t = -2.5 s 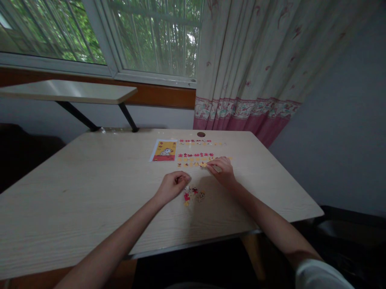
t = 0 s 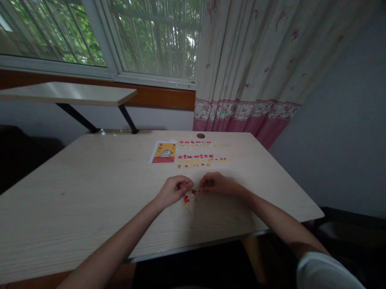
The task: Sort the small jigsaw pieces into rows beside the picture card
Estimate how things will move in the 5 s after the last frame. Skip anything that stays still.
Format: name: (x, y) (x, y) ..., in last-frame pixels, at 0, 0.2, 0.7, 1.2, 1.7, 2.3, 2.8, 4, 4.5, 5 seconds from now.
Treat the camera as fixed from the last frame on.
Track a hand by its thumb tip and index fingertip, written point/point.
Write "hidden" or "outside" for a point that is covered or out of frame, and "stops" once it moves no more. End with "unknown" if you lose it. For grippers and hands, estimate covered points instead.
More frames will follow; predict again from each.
yellow jigsaw piece with black markings: (198, 189) (196, 187) (195, 182) (207, 164) (197, 156) (184, 146) stops
right hand: (202, 191)/(201, 190) (198, 186)/(199, 186) (199, 181)/(199, 181) (211, 165)/(210, 165) (199, 155)/(199, 155) (186, 148)/(186, 148) (218, 140)/(217, 139) (192, 148)/(191, 147) (198, 144)/(197, 144) (227, 148)/(227, 147)

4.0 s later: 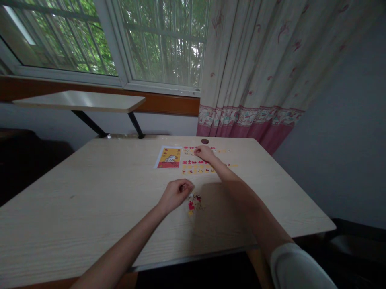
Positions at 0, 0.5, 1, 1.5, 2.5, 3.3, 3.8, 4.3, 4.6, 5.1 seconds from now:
yellow patterned jigsaw piece: hidden hidden hidden hidden hidden (197, 194) (197, 188) (208, 174) (209, 173) (208, 152)
right hand: (196, 154)/(195, 153) (202, 150)/(201, 149) (231, 154)/(231, 153) (211, 153)/(211, 151) (200, 159)/(199, 159) (203, 195)/(201, 194) (202, 187)/(201, 189) (211, 176)/(210, 176) (213, 173)/(212, 172) (211, 153)/(210, 153)

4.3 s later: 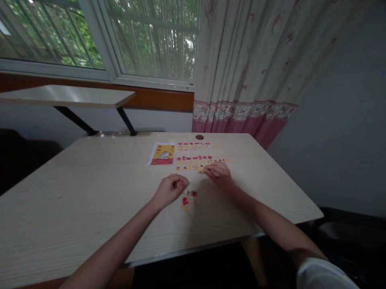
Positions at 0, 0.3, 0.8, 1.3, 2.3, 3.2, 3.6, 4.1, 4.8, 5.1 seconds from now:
yellow patterned jigsaw piece: (201, 169) (202, 169) (202, 148) (198, 148) (197, 148) (197, 148) (197, 148) (197, 148) hidden hidden
red and black jigsaw piece: (194, 193) (194, 193) (194, 193) (194, 193) (197, 193) (193, 183) (196, 176) (200, 172) (213, 143) (213, 143)
right hand: (205, 171)/(204, 171) (207, 168)/(206, 168) (205, 149)/(205, 149) (202, 149)/(201, 149) (199, 197)/(197, 193) (197, 184)/(198, 183) (201, 178)/(201, 179) (204, 173)/(205, 174) (215, 143)/(215, 143) (216, 144)/(215, 144)

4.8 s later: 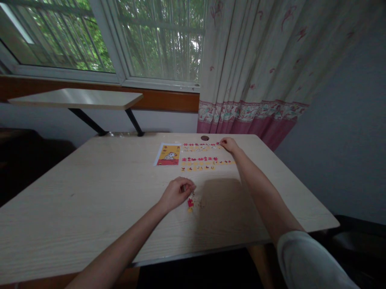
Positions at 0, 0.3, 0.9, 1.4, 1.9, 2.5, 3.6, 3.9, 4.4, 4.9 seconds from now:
white jigsaw piece with black lines: hidden hidden (194, 194) (194, 194) (198, 192) (198, 186) (212, 161) (214, 149) (210, 149) (211, 149)
left hand: (193, 187)/(193, 190) (193, 187)/(194, 190) (190, 187)/(191, 190) (190, 190)/(191, 190) (195, 193)/(196, 193) (194, 186)/(194, 191) (193, 186)/(193, 190) (193, 187)/(193, 190) (192, 186)/(192, 190) (190, 197)/(194, 194)
right hand: (221, 144)/(220, 144) (221, 144)/(221, 145) (207, 174)/(205, 174) (203, 193)/(200, 192) (204, 193)/(201, 191) (202, 188)/(202, 186) (214, 160)/(214, 160) (216, 149)/(216, 149) (212, 151)/(212, 150) (210, 160)/(209, 160)

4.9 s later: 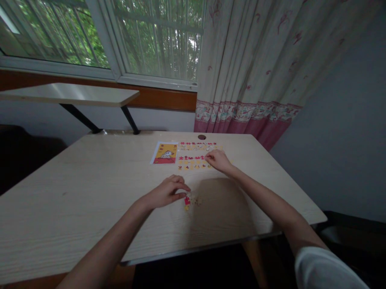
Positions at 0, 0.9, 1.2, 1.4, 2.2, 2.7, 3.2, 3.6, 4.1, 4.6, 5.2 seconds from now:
yellow jigsaw piece with dark specks: hidden (192, 190) (193, 189) (195, 182) (209, 162) (214, 148) stops
left hand: (186, 195)/(191, 193) (190, 187)/(189, 191) (191, 187)/(190, 193) (190, 185)/(191, 187) (189, 187)/(189, 190) (189, 187)/(189, 190) (189, 188)/(189, 190) (189, 187)/(189, 190) (194, 199)/(194, 194) (196, 201)/(198, 193) (193, 190)/(193, 189)
right hand: (206, 158)/(206, 159) (197, 192)/(195, 191) (198, 189)/(197, 189) (202, 182)/(201, 182) (214, 162)/(213, 161) (217, 149)/(217, 149) (217, 148)/(216, 148) (214, 149)/(214, 149) (212, 151)/(212, 152) (205, 180)/(205, 181) (203, 184)/(202, 184)

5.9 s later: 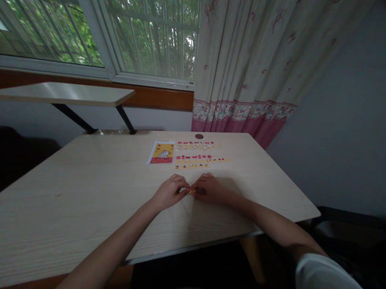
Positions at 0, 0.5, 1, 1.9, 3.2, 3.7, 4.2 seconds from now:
yellow jigsaw piece: (191, 190) (191, 183) (204, 168) (217, 147) stops
yellow jigsaw piece with a dark patch: hidden (188, 193) (188, 193) (188, 193) (191, 188) (192, 188) (198, 179)
left hand: (188, 190)/(190, 191) (188, 184)/(188, 187) (187, 187)/(187, 189) (185, 187)/(186, 189) (191, 189)/(190, 188) (191, 190)/(191, 188) (179, 190)/(180, 189)
right hand: (195, 196)/(192, 191) (197, 184)/(196, 183) (207, 169)/(207, 170) (218, 148)/(218, 149) (199, 189)/(196, 187) (196, 190)/(196, 189) (203, 179)/(203, 179)

